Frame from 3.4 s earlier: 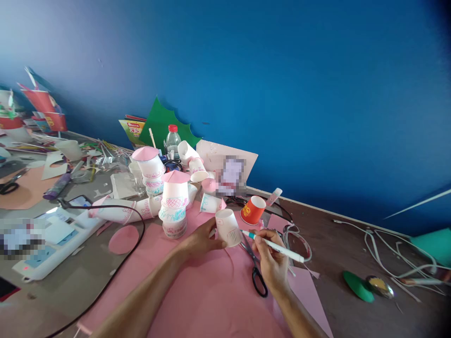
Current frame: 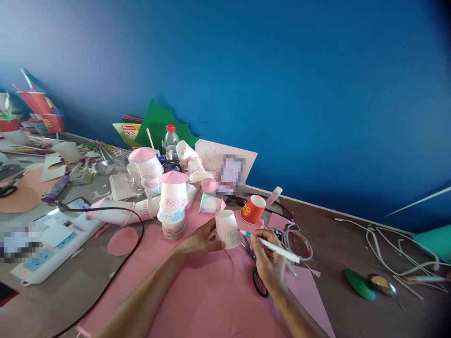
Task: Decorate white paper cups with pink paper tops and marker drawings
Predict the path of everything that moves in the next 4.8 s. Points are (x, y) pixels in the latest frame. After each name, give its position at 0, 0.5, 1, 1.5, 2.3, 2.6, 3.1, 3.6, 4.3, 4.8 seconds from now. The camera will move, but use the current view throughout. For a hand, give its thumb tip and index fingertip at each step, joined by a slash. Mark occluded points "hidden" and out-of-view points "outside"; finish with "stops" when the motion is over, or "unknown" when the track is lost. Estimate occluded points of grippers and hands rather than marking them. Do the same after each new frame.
white marker with teal band: (272, 246) (270, 248) (268, 251) (274, 249) (275, 246) (274, 245) (276, 247) (265, 258) (270, 255) (272, 252)
right hand: (255, 236)/(254, 239) (253, 237)/(250, 241) (249, 242)/(247, 244) (255, 238)/(254, 243) (256, 236)/(256, 242) (256, 237)/(255, 243) (258, 237)/(257, 243) (247, 247)/(246, 251) (252, 244)/(250, 246) (254, 242)/(252, 245)

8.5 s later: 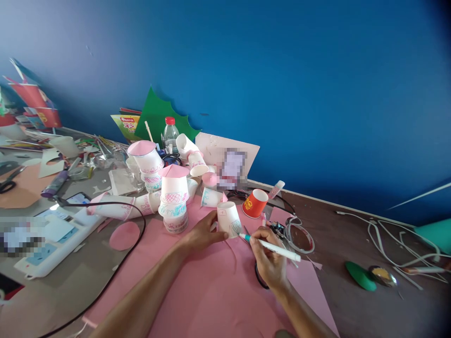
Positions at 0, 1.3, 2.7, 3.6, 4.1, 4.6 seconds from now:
white marker with teal band: (271, 247) (281, 242) (282, 236) (275, 246) stops
right hand: (253, 236)/(253, 243) (262, 232)/(261, 236) (270, 225)/(261, 220) (264, 233)/(250, 238) stops

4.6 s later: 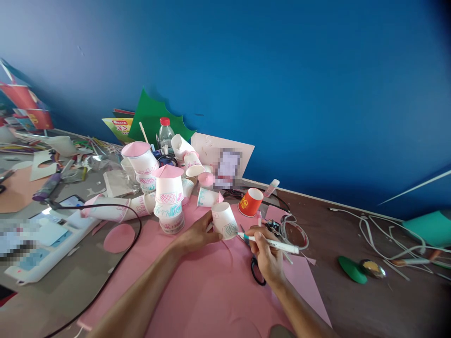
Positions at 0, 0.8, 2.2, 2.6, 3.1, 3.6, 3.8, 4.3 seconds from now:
white paper cup with teal crosshatch drawing: (225, 221) (228, 226) (232, 232) stops
white marker with teal band: (270, 242) (261, 234) (271, 245) (253, 264) (261, 258) (255, 261) (255, 262) (261, 267)
small white marker cap: hidden hidden (206, 212) (210, 217) (217, 223) (219, 230) (223, 237) hidden
left hand: (225, 235)/(228, 216) (226, 242)/(229, 217) (207, 207)/(207, 207) (207, 206)/(208, 210) (216, 222)/(218, 222) (218, 227)/(219, 231) (221, 233)/(223, 237) (227, 237)/(229, 245)
right hand: (258, 232)/(247, 238) (247, 229)/(247, 212) (265, 247)/(261, 218) (247, 266)/(236, 242) (257, 257)/(243, 239) (251, 258)/(234, 245) (246, 257)/(230, 246) (250, 258)/(232, 255)

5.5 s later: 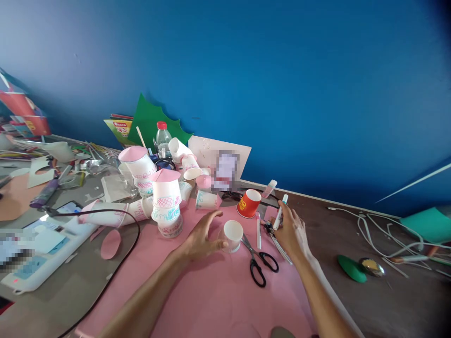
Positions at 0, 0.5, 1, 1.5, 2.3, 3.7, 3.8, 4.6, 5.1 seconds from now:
white paper cup with teal crosshatch drawing: (232, 235) (231, 234) (227, 232) (227, 228) (222, 223) (227, 228) (227, 228) (219, 219) (219, 221)
white marker with teal band: (280, 213) (292, 217) (292, 217) (276, 216) (256, 214) stops
white marker with pink band: (259, 230) (259, 230) (259, 230) (259, 230) (259, 230) (277, 214) (279, 215) (277, 221) (266, 245)
small white marker cap: (285, 198) (279, 193) (272, 195) (279, 202) (261, 202) stops
left hand: (229, 243)/(221, 212) (231, 245)/(230, 223) (225, 244)/(229, 224) (224, 233)/(226, 217) (215, 225)/(221, 207) (225, 231)/(224, 211) (224, 229)/(224, 211) (211, 215)/(221, 217) (220, 222)/(230, 220)
right hand: (274, 216)/(276, 201) (283, 211)/(283, 200) (273, 212)/(272, 201) (259, 221)/(271, 206) (267, 221)/(259, 216) (276, 215)/(279, 213) (278, 213)/(281, 212) (271, 221)/(275, 223) (249, 234)/(243, 238)

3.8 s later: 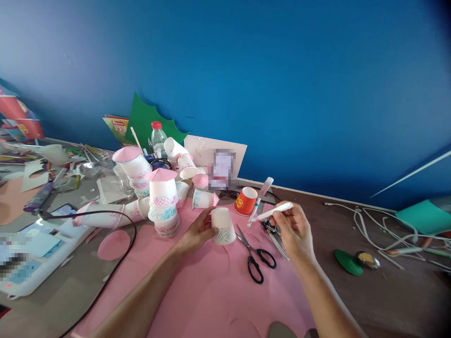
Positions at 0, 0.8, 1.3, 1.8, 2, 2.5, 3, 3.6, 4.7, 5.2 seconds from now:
white paper cup with teal crosshatch drawing: (223, 225) (216, 218) stops
white marker with pink band: (275, 211) (272, 217) (262, 241) (259, 245) (257, 248) (259, 245) (261, 243) (261, 244) (261, 247) (263, 244)
left hand: (220, 228)/(221, 210) (207, 214)/(218, 216) (216, 220)/(227, 218) (216, 222)/(226, 213) (216, 222)/(225, 211) (215, 222)/(222, 210) (215, 221)/(223, 213) (214, 222)/(221, 207) stops
right hand: (274, 210)/(277, 208) (266, 217)/(271, 219) (246, 232)/(239, 235) (243, 233)/(236, 240) (241, 237)/(234, 243) (242, 235)/(236, 241) (244, 233)/(238, 240) (244, 233)/(239, 241) (244, 238)/(237, 244) (248, 234)/(240, 239)

